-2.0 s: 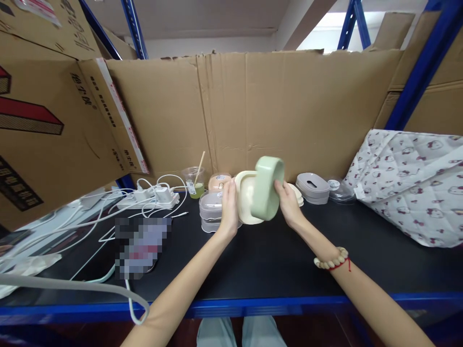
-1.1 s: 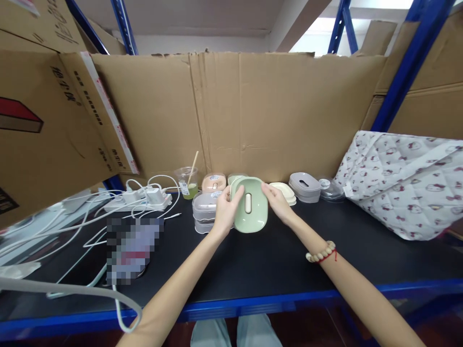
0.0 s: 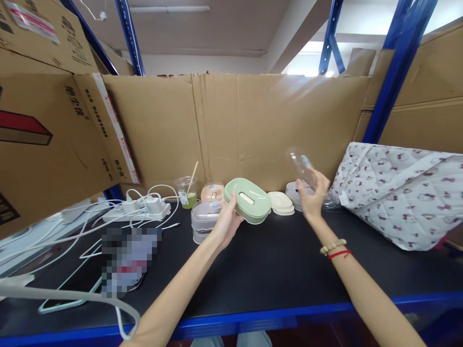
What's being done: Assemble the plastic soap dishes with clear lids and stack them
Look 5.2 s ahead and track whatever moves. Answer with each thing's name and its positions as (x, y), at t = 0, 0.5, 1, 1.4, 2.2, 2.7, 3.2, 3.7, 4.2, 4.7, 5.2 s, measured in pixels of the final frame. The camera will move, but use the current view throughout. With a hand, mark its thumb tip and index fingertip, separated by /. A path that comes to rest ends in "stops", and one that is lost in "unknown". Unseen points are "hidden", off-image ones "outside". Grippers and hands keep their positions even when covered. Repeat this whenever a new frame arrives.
green soap dish shell: (247, 200) (241, 202) (242, 196) (246, 198) (262, 210) (255, 233) stops
clear lid with sticker: (302, 169) (241, 194) (241, 190) (245, 194) (262, 203) (254, 226) stops
cream soap dish insert: (280, 200) (280, 200) (280, 200) (280, 200) (280, 200) (280, 200) (277, 200) (233, 192) (239, 200) (223, 198) (237, 198)
grey soap dish shell: (292, 191) (292, 191) (292, 191) (292, 191) (292, 191) (292, 191) (292, 191) (292, 191) (299, 192) (241, 188) (238, 199)
left hand: (238, 189)/(237, 184) (237, 191)/(239, 185) (243, 194)/(233, 183) (237, 190)/(235, 187) (227, 193)/(226, 186) (227, 196)/(230, 194) (233, 195)/(236, 195) (232, 194)/(227, 185) (228, 194)/(230, 188) (235, 189)/(225, 182) (230, 198)/(229, 191)
right hand: (297, 180)/(304, 169) (249, 213)/(250, 193) (256, 199)/(253, 187) (260, 199)/(253, 185) (273, 193)/(264, 193) (263, 215)/(268, 221) (279, 207)/(274, 205) (253, 214)/(249, 202) (298, 199)/(295, 197) (249, 210)/(242, 201) (252, 208)/(254, 187)

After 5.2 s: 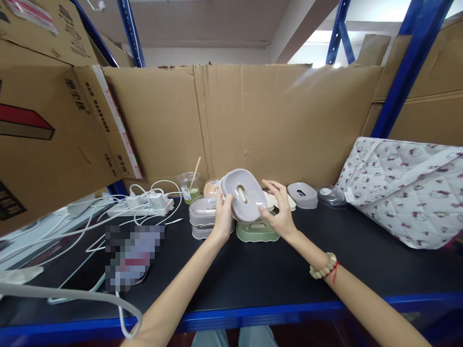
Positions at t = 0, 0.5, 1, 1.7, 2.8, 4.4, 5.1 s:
cream soap dish insert: (242, 194) (251, 203) (245, 197) (248, 193) (245, 195) hidden (263, 202)
grey soap dish shell: (242, 195) (251, 205) (245, 201) (247, 195) (249, 197) (270, 202) (264, 205)
clear lid with sticker: (331, 196) (331, 196) (330, 196) (301, 168) (250, 191) (271, 210) (264, 195)
left hand: (234, 194)/(232, 187) (249, 194)/(245, 193) (234, 194)/(235, 190) (245, 188)/(232, 181) (242, 188)/(233, 184) (269, 218)/(258, 190) (265, 212)/(250, 183)
right hand: (256, 204)/(258, 182) (256, 198)/(253, 206) (324, 200)/(329, 188) (302, 176)/(308, 167) (260, 195)/(258, 186) unknown

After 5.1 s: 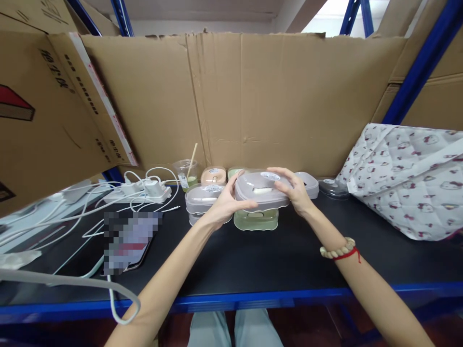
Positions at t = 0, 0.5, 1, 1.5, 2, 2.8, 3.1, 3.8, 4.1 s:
grey soap dish shell: (262, 194) (264, 192) (259, 192) (266, 193) (265, 209) (258, 212) stops
clear lid with sticker: (262, 183) (264, 182) (259, 182) (266, 185) (265, 200) (270, 201) stops
cream soap dish insert: hidden hidden hidden hidden (280, 187) (249, 166) (234, 171) (243, 181) (242, 177)
grey soap dish shell: (309, 183) (309, 183) (309, 183) (309, 183) (309, 183) (309, 183) (309, 183) (285, 153) (240, 178)
left hand: (263, 201)/(248, 171) (257, 194)/(251, 174) (244, 180)/(245, 169) (259, 195)/(249, 171) (266, 212)/(268, 200) (250, 178)/(244, 170) (230, 175)/(229, 165) (232, 171)/(235, 164) (241, 175)/(239, 168)
right hand: (271, 183)/(265, 173) (275, 185)/(268, 173) (272, 182)/(265, 165) (276, 177)/(272, 180) (276, 187)/(273, 186) (263, 190)/(257, 185) (279, 181)/(277, 170) (285, 173)/(282, 162) (250, 203)/(245, 194)

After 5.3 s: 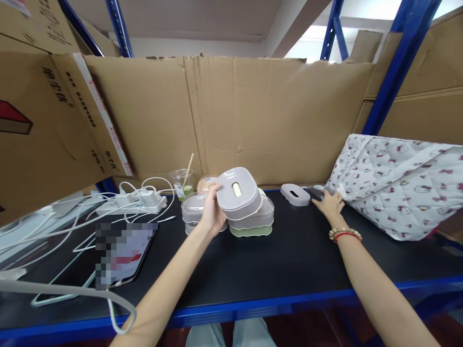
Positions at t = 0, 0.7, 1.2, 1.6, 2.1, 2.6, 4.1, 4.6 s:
cream soap dish insert: (237, 189) (241, 184) (242, 188) (241, 188) (249, 185) hidden hidden hidden
grey soap dish shell: (239, 193) (241, 186) (244, 192) (243, 191) (251, 186) (256, 200) (263, 195) (263, 195)
clear lid with sticker: (322, 192) (318, 180) (242, 183) (241, 183) (249, 179) (256, 191) (261, 186) (261, 186)
grey soap dish shell: (295, 195) (295, 195) (295, 195) (295, 195) (295, 195) (295, 195) (292, 193) (259, 165)
left hand: (223, 184)/(230, 177) (231, 183)/(235, 174) (235, 180)/(244, 174) (237, 184)/(234, 174) (234, 181)/(228, 174) (244, 203)/(248, 184) (223, 179)/(217, 173) (226, 178)/(227, 171)
right hand: (312, 197)/(317, 192) (305, 179)/(311, 175) (254, 199)/(252, 185) (255, 199)/(256, 178) (266, 186)/(266, 169) (268, 178)/(257, 177) (288, 197)/(290, 189) (268, 188)/(262, 178)

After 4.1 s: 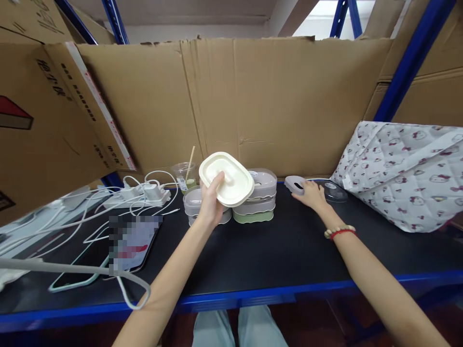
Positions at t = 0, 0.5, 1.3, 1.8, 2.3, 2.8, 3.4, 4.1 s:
cream soap dish insert: (226, 179) (233, 178) (242, 184) (231, 176) (230, 176) (244, 182) (247, 183) (252, 187)
grey soap dish shell: (297, 185) (261, 156) (244, 185) (233, 179) (232, 179) (245, 186) (248, 188) (254, 188)
clear lid with sticker: (334, 191) (334, 191) (334, 191) (323, 188) (316, 189) (243, 176) (249, 182) (255, 191)
left hand: (225, 171)/(219, 165) (227, 170)/(229, 163) (235, 178)/(231, 173) (222, 170)/(221, 169) (213, 166)/(215, 161) (235, 174)/(222, 161) (239, 185)/(227, 162) (254, 195)/(231, 166)
right hand: (292, 189)/(294, 182) (272, 180)/(265, 170) (283, 166)/(279, 160) (315, 189)/(317, 186) (302, 190)/(309, 186) (254, 202)/(252, 168) (258, 190)/(255, 163) (261, 207)/(257, 164)

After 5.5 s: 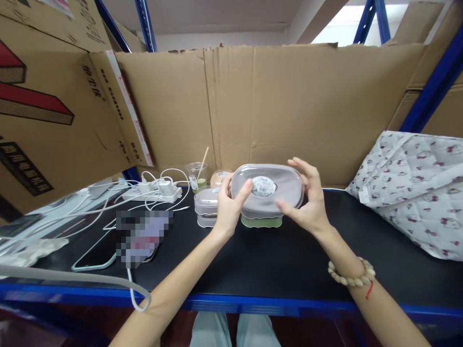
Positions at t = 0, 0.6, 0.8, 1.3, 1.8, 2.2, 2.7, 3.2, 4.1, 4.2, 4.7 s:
green soap dish shell: (261, 222) (261, 222) (261, 222) (261, 222) (261, 222) (260, 223) (282, 221) (316, 212) (325, 197) stops
grey soap dish shell: (264, 212) (264, 212) (264, 212) (264, 212) (264, 212) (263, 210) (284, 210) (319, 202) (327, 187) stops
grey soap dish shell: (258, 200) (258, 200) (258, 200) (258, 200) (258, 200) (259, 196) (283, 196) (319, 187) (329, 163) (328, 160) (255, 212)
clear lid with sticker: (277, 182) (277, 182) (277, 182) (277, 182) (277, 182) (262, 184) (282, 185) (315, 177) (327, 158) (324, 154) (255, 202)
cream soap dish insert: hidden (252, 172) (246, 174) (231, 169) hidden hidden hidden hidden hidden hidden hidden
grey soap dish shell: (266, 192) (254, 174) (249, 176) (229, 172) (212, 191) (215, 191) (240, 195) (283, 193) (294, 173) stops
clear lid with sticker: (266, 185) (254, 164) (249, 165) (229, 161) (212, 182) (215, 181) (241, 185) (283, 184) (294, 166) stops
grey soap dish with clear lid: (207, 201) (207, 201) (207, 201) (207, 201) (207, 201) (208, 212) (237, 218) (283, 213) (292, 186) stops
grey soap dish with clear lid: (207, 221) (207, 221) (207, 221) (207, 221) (207, 221) (203, 228) (235, 235) (284, 227) (293, 197) (294, 197) (290, 198)
left hand: (252, 179)/(245, 173) (239, 178)/(238, 159) (226, 165)/(234, 161) (211, 163)/(214, 156) (197, 177)/(200, 177) (209, 193)/(195, 173) (236, 207)/(224, 180) (286, 222)/(256, 182) (298, 202)/(274, 181) (303, 201)/(274, 180) (248, 198)/(243, 196)
right hand: (273, 202)/(287, 158) (258, 179)/(262, 153) (252, 180)/(255, 154) (234, 188)/(222, 154) (212, 207)/(201, 176) (247, 213)/(234, 169) (275, 214)/(259, 177) (308, 204)/(295, 166) (317, 176)/(324, 147) (309, 173)/(323, 142) (248, 219)/(246, 190)

